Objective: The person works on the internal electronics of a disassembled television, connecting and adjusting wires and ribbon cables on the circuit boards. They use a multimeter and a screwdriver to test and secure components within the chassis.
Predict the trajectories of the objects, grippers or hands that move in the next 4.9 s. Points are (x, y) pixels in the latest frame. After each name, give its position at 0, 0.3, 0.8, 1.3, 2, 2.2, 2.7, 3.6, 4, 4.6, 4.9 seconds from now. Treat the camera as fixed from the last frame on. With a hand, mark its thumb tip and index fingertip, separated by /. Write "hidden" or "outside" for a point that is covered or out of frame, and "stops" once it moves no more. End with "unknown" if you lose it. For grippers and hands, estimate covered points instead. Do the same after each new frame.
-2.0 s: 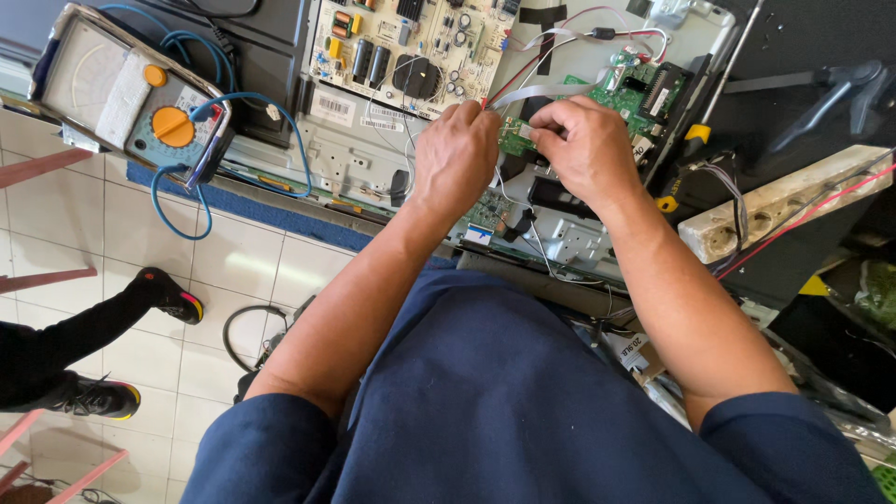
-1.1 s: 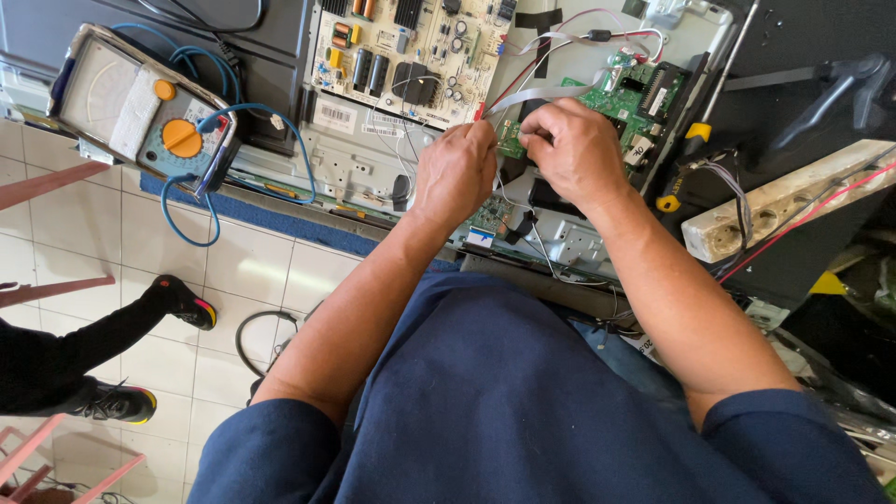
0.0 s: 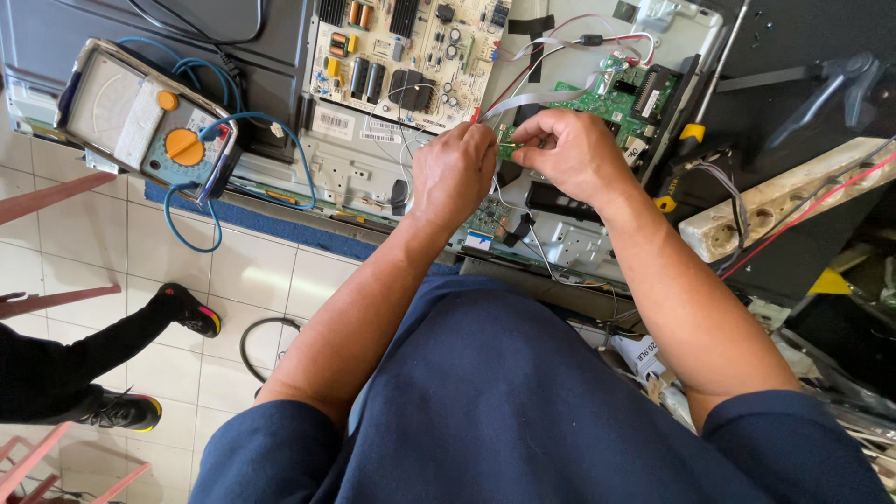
thin white wire: (504, 143) (503, 142) (503, 138) (510, 128) stops
left hand: (494, 149)/(487, 147) (493, 146)/(488, 147) (499, 146)/(495, 143) (499, 133)/(495, 133) (499, 120)/(493, 131) (500, 121)/(492, 131) (496, 123)/(494, 132) stops
right hand: (516, 156)/(513, 140) (511, 150)/(510, 141) (517, 144)/(513, 137) (520, 135)/(523, 126) (519, 129)/(520, 122) (521, 128)/(521, 119) (515, 130)/(519, 129) (512, 136)/(519, 130) stops

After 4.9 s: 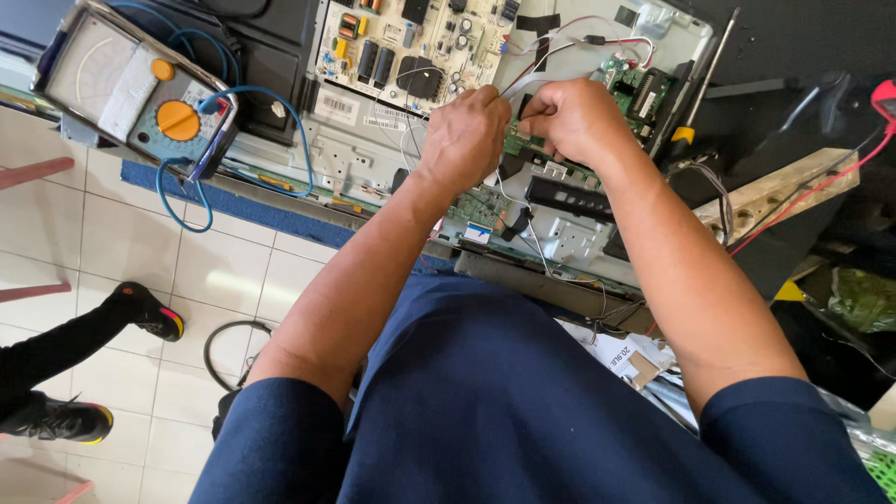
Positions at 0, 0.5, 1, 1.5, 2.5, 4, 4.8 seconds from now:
right hand: (518, 130)/(526, 128) (518, 128)/(525, 127) (515, 129)/(523, 129) (513, 130)/(523, 130) (516, 132)/(524, 128) (523, 126)/(522, 131) (521, 250)/(518, 243)

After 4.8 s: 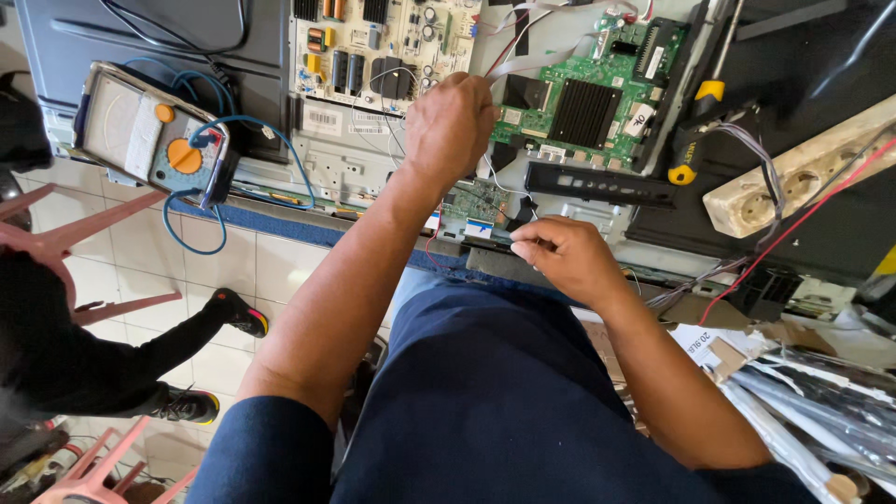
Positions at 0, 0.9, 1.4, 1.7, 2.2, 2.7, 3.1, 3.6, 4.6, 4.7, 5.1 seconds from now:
thin white wire: (496, 112) (496, 117) (497, 117) (495, 116) (501, 112) (500, 112) (500, 113) (504, 110) (497, 118) (498, 118) (480, 134)
left hand: (492, 103)/(484, 115) (500, 113)/(487, 114) (501, 111)/(486, 114) (497, 113)/(486, 113) (495, 113)/(484, 113) (495, 114)/(484, 114) (495, 113)/(485, 112) (480, 106)/(483, 113) (479, 115)/(484, 107) (476, 114)/(484, 110) (461, 139)/(485, 140)
right hand: (515, 248)/(512, 239) (515, 258)/(511, 246) (515, 260)/(513, 246) (528, 228)/(528, 208) (508, 106)/(515, 101) (507, 117)/(509, 115) (503, 119)/(510, 113) (522, 109)/(517, 119) (505, 126)/(501, 118) (515, 135)/(509, 120) (552, 258)/(549, 245)

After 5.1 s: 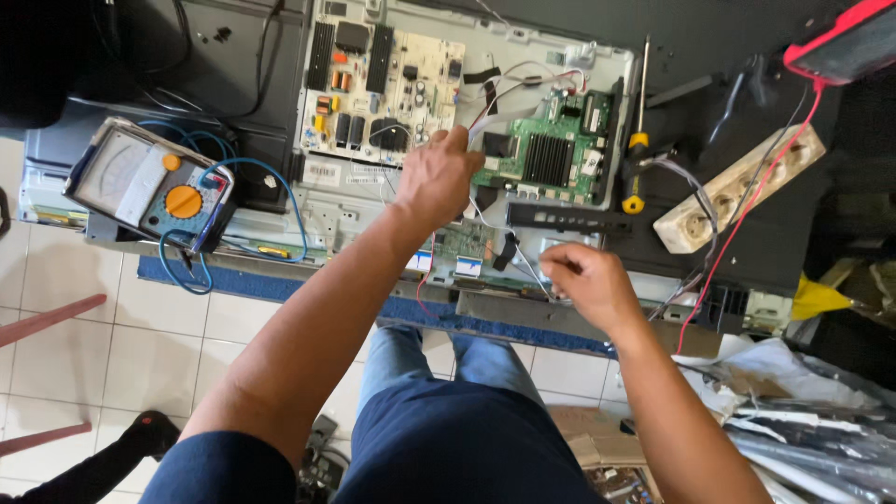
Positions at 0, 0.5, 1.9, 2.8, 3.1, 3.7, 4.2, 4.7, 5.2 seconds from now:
left hand: (456, 171)/(475, 174) (462, 182)/(474, 179) (416, 286)/(415, 281) (458, 166)/(459, 168) (460, 177)/(460, 182) (465, 186)/(472, 181) (466, 184)/(463, 188) (462, 186)/(462, 190) (460, 185)/(459, 182)
right hand: (546, 270)/(541, 260) (568, 293)/(563, 281) (536, 335)/(529, 325) (499, 169)/(496, 155) (500, 173)/(495, 159) (500, 173)/(487, 168) (504, 175)/(488, 170) (515, 181)/(495, 168) (500, 180)/(487, 175)

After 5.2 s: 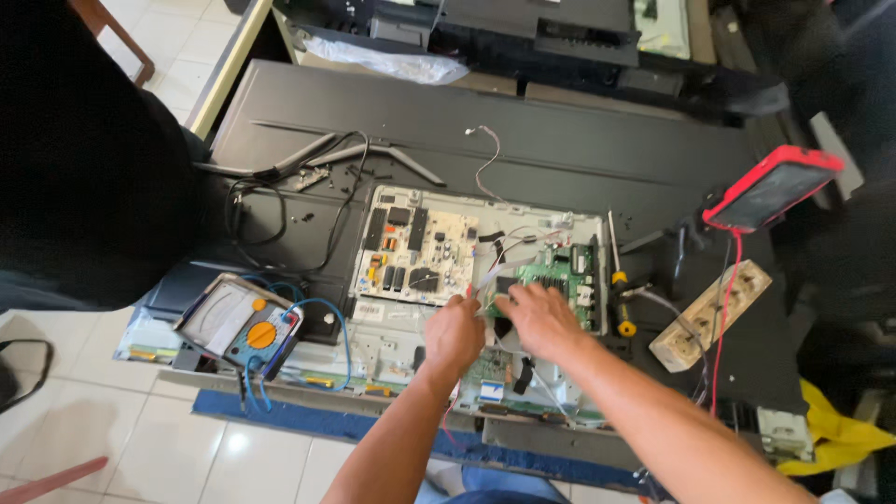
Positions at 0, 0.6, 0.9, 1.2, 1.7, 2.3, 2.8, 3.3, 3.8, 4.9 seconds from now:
thin white wire: (484, 307) (489, 307) (489, 307) (489, 307) (489, 307) (493, 296) (496, 288) stops
left hand: (481, 319)/(480, 318) (434, 418)/(438, 419) (429, 410)/(429, 405) (418, 343)/(407, 330) (433, 317)/(415, 301) (439, 316)/(430, 302) (494, 311)/(489, 295) (487, 303)/(487, 304) stops
right hand: (513, 314)/(502, 310) (529, 328)/(501, 300) (531, 341)/(518, 322) (536, 463)/(524, 458) (556, 416)/(543, 411) (455, 291)/(455, 291) (513, 300)/(519, 299) (508, 288)/(509, 290) (505, 290)/(505, 290) (502, 294)/(502, 292)

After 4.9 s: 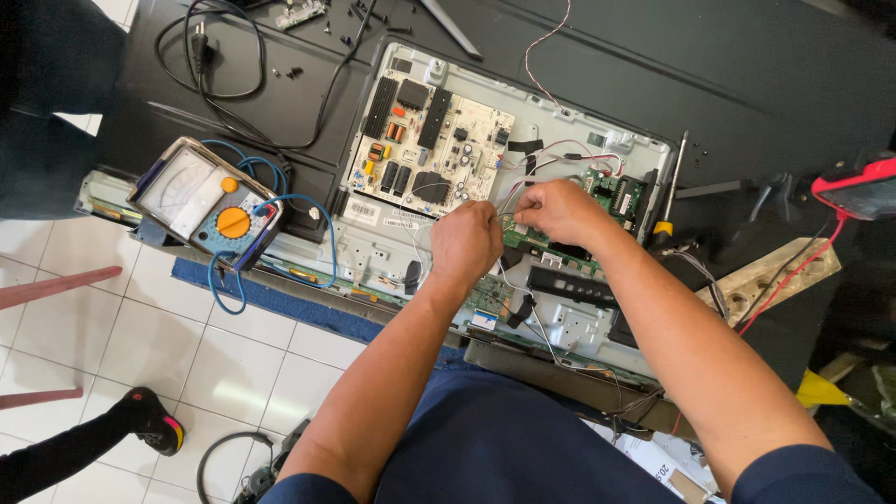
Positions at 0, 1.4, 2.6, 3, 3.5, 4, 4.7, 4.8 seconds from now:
left hand: (494, 224)/(491, 226) (493, 222)/(492, 224) (498, 206)/(498, 210) (501, 204)/(504, 209) (505, 206)/(503, 212) (498, 209)/(500, 213) (475, 269)/(465, 234) (479, 272)/(468, 238)
right hand: (516, 222)/(517, 218) (514, 223)/(514, 218) (518, 222)/(515, 215) (531, 217)/(525, 214) (532, 236)/(520, 232) (530, 247)/(517, 240) (511, 225)/(496, 214) (507, 225)/(494, 221)

